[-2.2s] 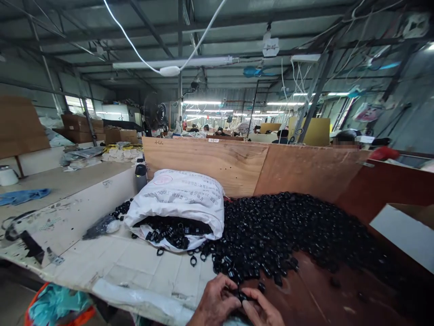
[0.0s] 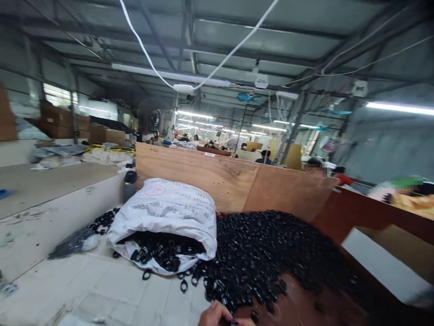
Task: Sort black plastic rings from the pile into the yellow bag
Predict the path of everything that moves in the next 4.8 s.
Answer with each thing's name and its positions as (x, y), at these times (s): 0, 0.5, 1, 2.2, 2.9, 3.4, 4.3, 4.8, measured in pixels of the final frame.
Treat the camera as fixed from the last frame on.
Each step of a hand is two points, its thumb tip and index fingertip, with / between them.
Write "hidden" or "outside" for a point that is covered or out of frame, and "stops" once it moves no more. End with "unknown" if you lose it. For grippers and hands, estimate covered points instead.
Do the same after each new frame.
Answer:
black plastic ring: hidden hidden hidden (259, 312) (233, 312) (236, 312) (236, 312) outside
left hand: outside/(228, 324) outside/(231, 325) (236, 325)/(233, 315) outside/(231, 325) (234, 322)/(229, 308) (235, 320)/(237, 312) (234, 318)/(235, 310) outside

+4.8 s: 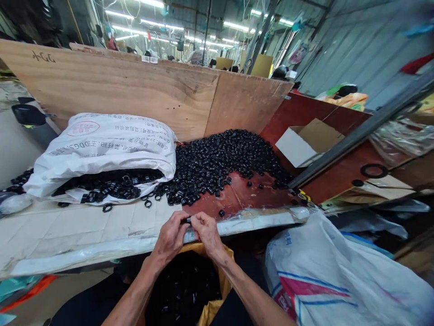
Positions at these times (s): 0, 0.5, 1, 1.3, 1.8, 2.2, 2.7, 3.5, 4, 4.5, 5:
black plastic ring: (188, 220) (185, 234) (193, 257) hidden hidden hidden hidden hidden hidden hidden hidden
black plastic ring: (222, 213) (222, 213) (222, 213) (224, 216) (201, 214) (194, 210) (190, 212) (175, 215) (172, 216) (174, 218) (175, 214)
left hand: (185, 223)/(190, 217) (183, 239)/(186, 233) (186, 258)/(193, 251) (127, 217)/(110, 213) (172, 215)/(153, 203) (175, 216)/(165, 201) (167, 217)/(168, 210) (174, 219)/(175, 213) (171, 223)/(173, 216) (171, 223)/(175, 217) (173, 219)/(175, 214)
right hand: (191, 216)/(193, 225) (189, 233)/(188, 237) (198, 242)/(202, 252) (225, 218)/(223, 209) (198, 214)/(199, 211) (191, 212)/(191, 208) (189, 215)/(185, 212) (178, 215)/(177, 215) (176, 216)/(174, 215) (177, 216)/(174, 217) (180, 214)/(174, 214)

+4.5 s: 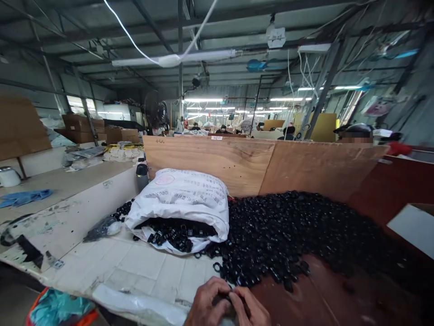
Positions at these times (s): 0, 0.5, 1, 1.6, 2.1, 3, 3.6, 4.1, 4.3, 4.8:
black plastic ring: (229, 293) (231, 288) (231, 285) (231, 284) (231, 286) outside hidden hidden hidden hidden
black plastic ring: hidden hidden hidden hidden hidden (230, 285) (228, 288) (235, 289) (236, 289) (238, 290)
left hand: (224, 299)/(229, 292) (227, 294)/(231, 287) (228, 291)/(229, 285) (229, 293)/(230, 287) (228, 294)/(230, 287) outside (228, 292)/(228, 280) (231, 297)/(234, 284) (236, 299)/(235, 286) (236, 296)/(238, 288)
right hand: (233, 292)/(228, 291) (237, 290)/(228, 286) (235, 293)/(229, 283) (234, 290)/(232, 295) (235, 292)/(234, 298) outside (246, 290)/(243, 282) (242, 290)/(240, 281) (243, 293)/(240, 285) (243, 293)/(238, 287)

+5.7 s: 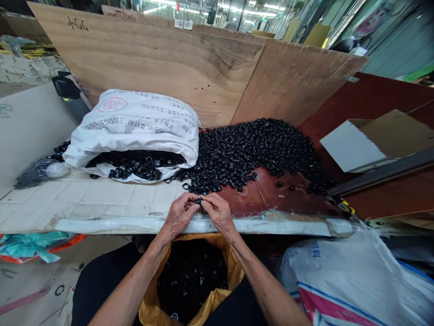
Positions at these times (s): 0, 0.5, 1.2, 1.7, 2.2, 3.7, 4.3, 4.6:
black plastic ring: (199, 200) (199, 202) (198, 201) (197, 220) hidden hidden hidden hidden
black plastic ring: hidden hidden hidden hidden (216, 195) (206, 202) stops
left hand: (199, 205)/(199, 200) (198, 206)/(201, 201) (197, 205)/(199, 200) (193, 223)/(200, 217) (203, 205)/(203, 199) (203, 205)/(208, 199) stops
right hand: (204, 203)/(198, 199) (202, 201)/(200, 204) (202, 205)/(201, 207) (201, 216)/(202, 221) (214, 200)/(213, 195) (210, 203)/(207, 200) stops

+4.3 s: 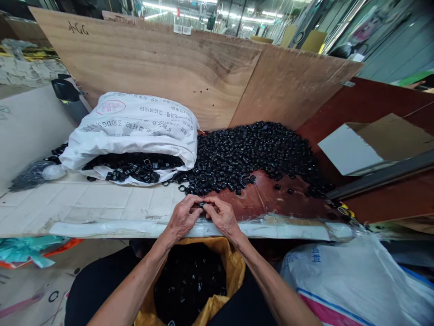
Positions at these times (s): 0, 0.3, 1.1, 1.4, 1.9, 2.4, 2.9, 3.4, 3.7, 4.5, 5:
black plastic ring: (202, 205) (202, 205) (203, 206) (202, 205) (202, 211) (197, 232) (202, 248) (198, 252) (200, 262) hidden hidden
black plastic ring: hidden hidden hidden hidden hidden hidden hidden hidden hidden (207, 204) (204, 213)
left hand: (200, 209)/(205, 203) (201, 209)/(204, 203) (201, 210)/(205, 204) (200, 209)/(203, 203) (201, 215)/(205, 209) (197, 237)/(201, 231) (195, 252)/(206, 245) (196, 255)/(202, 249) (190, 266)/(202, 258) (193, 201)/(191, 197) (188, 207)/(189, 202)
right hand: (206, 206)/(203, 203) (206, 208)/(204, 203) (207, 205)/(205, 200) (206, 207)/(206, 211) (207, 209)/(206, 214) (202, 234)/(202, 234) (205, 240)/(208, 250) (204, 253)/(199, 253) (203, 254)/(202, 264) (215, 198)/(221, 184) (205, 216)/(202, 211)

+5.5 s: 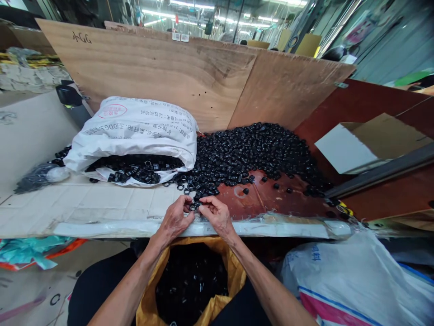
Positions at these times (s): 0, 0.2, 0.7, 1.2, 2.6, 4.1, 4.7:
black plastic ring: (196, 205) (195, 207) (197, 208) (197, 208) (200, 240) hidden hidden
left hand: (191, 212)/(191, 202) (193, 212)/(192, 204) (195, 212)/(197, 207) (195, 211)/(197, 206) (199, 242)/(200, 237) (193, 203)/(194, 197) (195, 207)/(199, 201)
right hand: (201, 208)/(200, 203) (200, 210)/(197, 206) (201, 208)/(200, 201) (202, 206)/(202, 215) (207, 231)/(210, 236) (203, 203)/(200, 198) (204, 206)/(203, 202)

